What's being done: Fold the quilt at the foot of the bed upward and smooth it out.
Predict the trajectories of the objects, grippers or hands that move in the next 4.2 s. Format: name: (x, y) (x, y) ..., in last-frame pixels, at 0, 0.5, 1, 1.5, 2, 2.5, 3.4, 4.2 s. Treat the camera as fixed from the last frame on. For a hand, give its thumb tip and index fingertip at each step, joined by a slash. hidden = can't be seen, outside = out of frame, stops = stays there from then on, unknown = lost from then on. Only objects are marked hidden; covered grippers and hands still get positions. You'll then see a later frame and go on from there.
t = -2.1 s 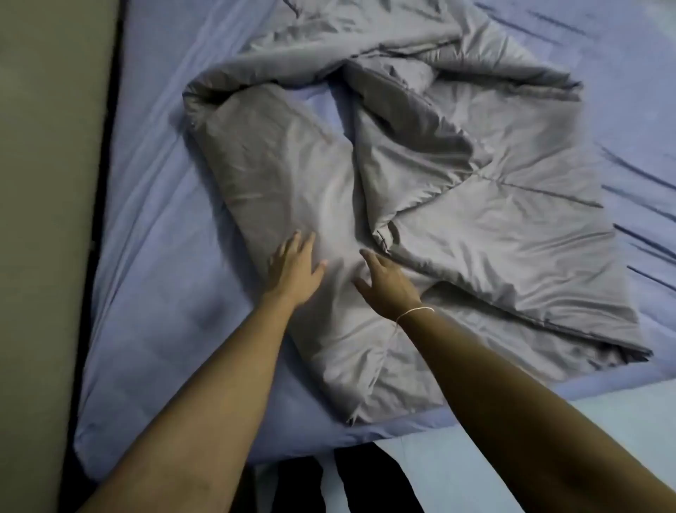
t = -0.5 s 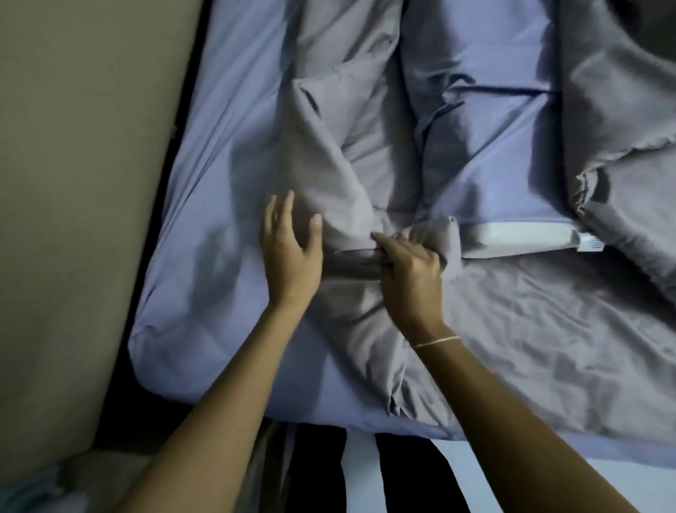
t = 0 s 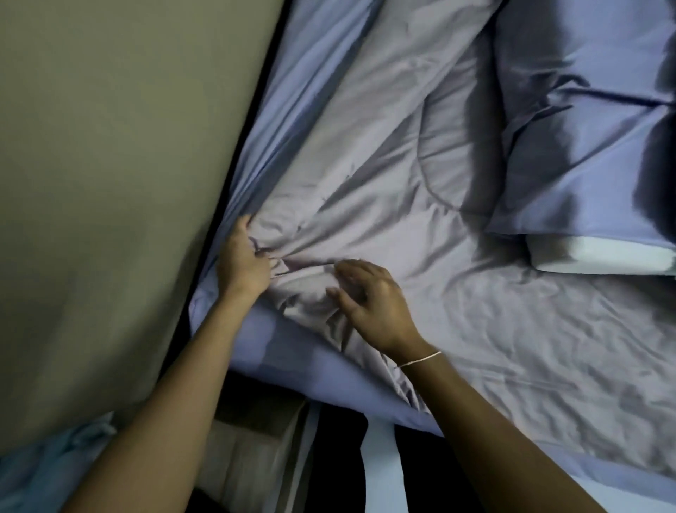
gray quilt: (444, 233) (431, 221) (409, 191) (404, 188) (430, 217) (437, 208) (423, 251) outside
left hand: (258, 251)/(250, 214) (294, 291)/(290, 261) (258, 294)/(237, 269) (242, 287)/(227, 265) (262, 274)/(244, 248) (303, 217)/(290, 184) (268, 341)/(243, 321) (611, 287)/(609, 211)
right hand: (332, 289)/(335, 265) (336, 298)/(327, 288) (266, 194)/(285, 177) (261, 221)/(260, 185) (314, 263)/(320, 231) (342, 252)/(352, 219) (347, 400)/(330, 363) (661, 407)/outside

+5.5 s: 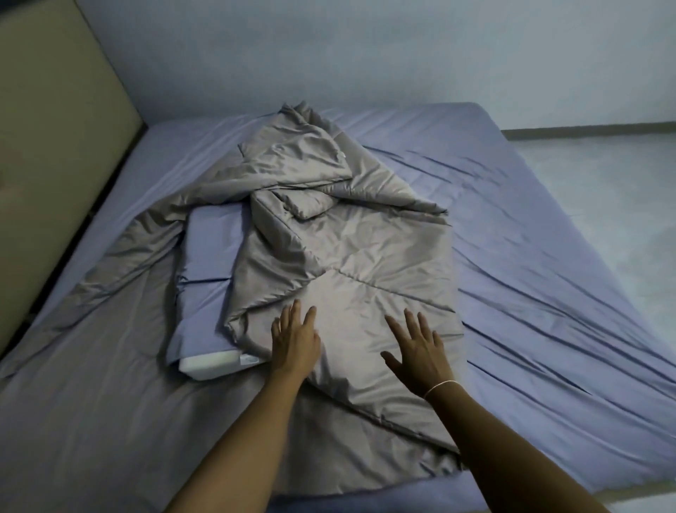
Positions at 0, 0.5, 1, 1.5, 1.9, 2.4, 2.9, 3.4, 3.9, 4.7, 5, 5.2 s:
gray quilt: (306, 280) (318, 280) (316, 272) (321, 289) (347, 290) (389, 312) (433, 330) (484, 347) (571, 348) (563, 345) (567, 349) (548, 351)
left hand: (314, 340)/(312, 316) (311, 285)/(293, 261) (322, 293)/(319, 280) (383, 350)/(382, 335) (375, 355)/(337, 322) (507, 380)/(458, 356) (582, 407)/(543, 389) (559, 392)/(539, 378) outside (671, 404)/(648, 399) (654, 404)/(621, 389) (629, 427)/(597, 409)
right hand: (383, 349)/(391, 312) (382, 309)/(383, 281) (374, 282)/(379, 267) (389, 301)/(379, 293) (465, 332)/(453, 317) (542, 340)/(522, 317) (624, 359)/(604, 339) (616, 343)/(594, 330) outside outside outside outside/(673, 385)

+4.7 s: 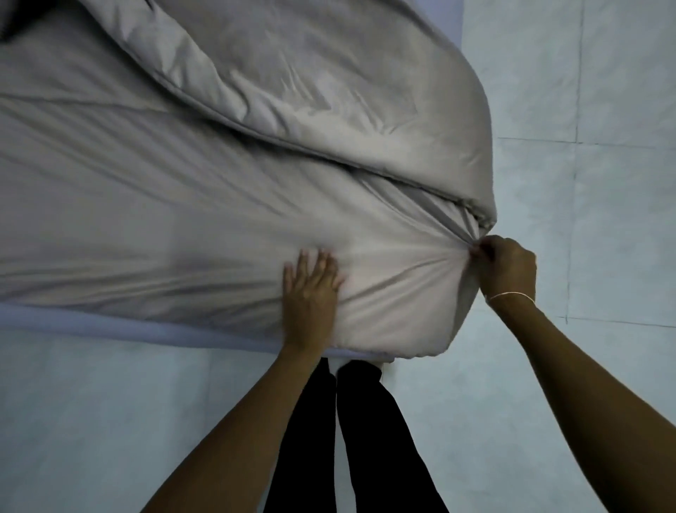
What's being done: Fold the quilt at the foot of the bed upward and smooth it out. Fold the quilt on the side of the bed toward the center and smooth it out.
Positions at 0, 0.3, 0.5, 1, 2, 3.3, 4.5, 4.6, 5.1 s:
gray quilt: (222, 164) (208, 170) (209, 171) (199, 160) (229, 155) (85, 53) stops
left hand: (342, 281)/(333, 268) (296, 275)/(279, 247) (266, 296)/(237, 266) (317, 218)/(295, 182) (326, 248)/(311, 212) outside outside outside outside
right hand: (483, 246)/(479, 246) (391, 245)/(418, 215) (356, 298)/(387, 258) (374, 190)/(370, 163) (377, 233)/(390, 199) outside outside outside outside

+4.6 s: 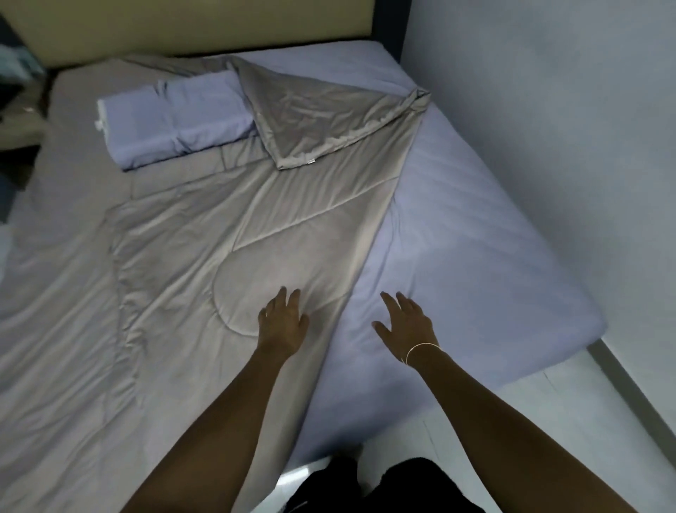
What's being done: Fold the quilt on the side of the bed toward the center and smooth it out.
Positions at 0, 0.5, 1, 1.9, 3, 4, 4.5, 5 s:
gray quilt: (201, 238) (201, 238) (212, 265) (240, 292) (380, 294) (438, 305) (443, 307) (447, 302)
left hand: (306, 314)/(295, 290) (294, 300)/(273, 290) (263, 278)/(237, 274) (307, 286)/(289, 282) (510, 320)/(482, 312) (590, 364)/(566, 355) (570, 352)/(552, 332) (561, 361)/(537, 338)
right hand: (375, 320)/(386, 291) (358, 268)/(355, 246) (305, 262)/(300, 240) (318, 271)/(297, 253) (525, 295)/(517, 286) (592, 316)/(591, 292) (616, 320)/(603, 301) (608, 319)/(609, 296)

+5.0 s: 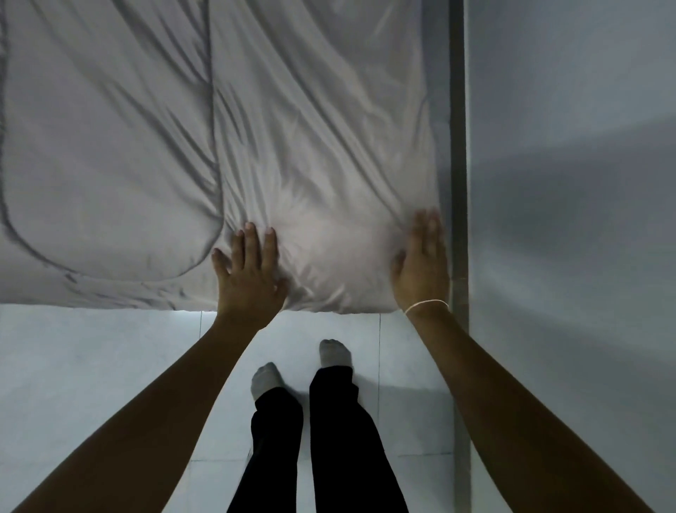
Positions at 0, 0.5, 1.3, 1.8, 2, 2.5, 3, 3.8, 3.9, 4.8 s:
gray quilt: (222, 148) (224, 156) (220, 130) (56, 11) stops
left hand: (282, 281)/(264, 235) (269, 219)/(241, 188) (291, 209)/(264, 181) (319, 222)/(282, 181) (314, 109)/(278, 44) outside outside outside outside outside
right hand: (397, 248)/(421, 212) (376, 240)/(414, 210) (392, 206)/(419, 183) (421, 243)/(446, 190) (475, 180)/(512, 103) outside outside outside outside outside

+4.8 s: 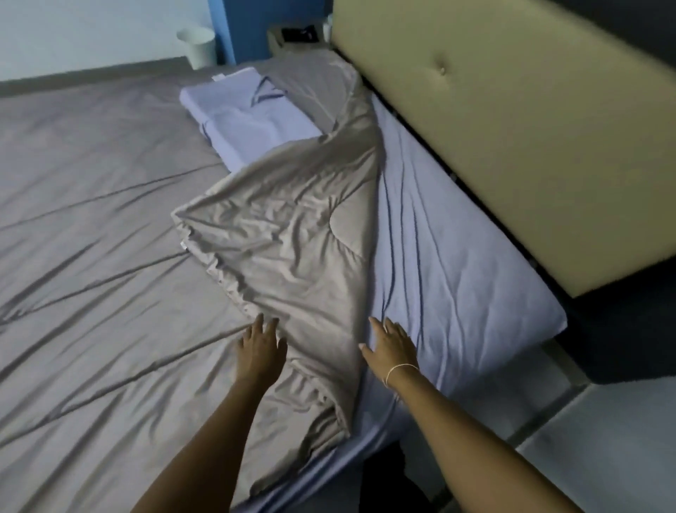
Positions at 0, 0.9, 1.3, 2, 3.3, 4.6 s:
gray quilt: (158, 264) (158, 264) (267, 259) (308, 267) (391, 252) (457, 251)
left hand: (285, 339)/(274, 318) (310, 297)/(296, 287) (291, 276)/(272, 268) (373, 273)/(364, 271) (452, 258)/(442, 247) (520, 282)/(508, 265)
right hand: (362, 341)/(373, 313) (353, 275)/(352, 255) (327, 263)/(325, 243) (414, 245)/(409, 240) (517, 232)/(516, 221) (562, 303)/(559, 298)

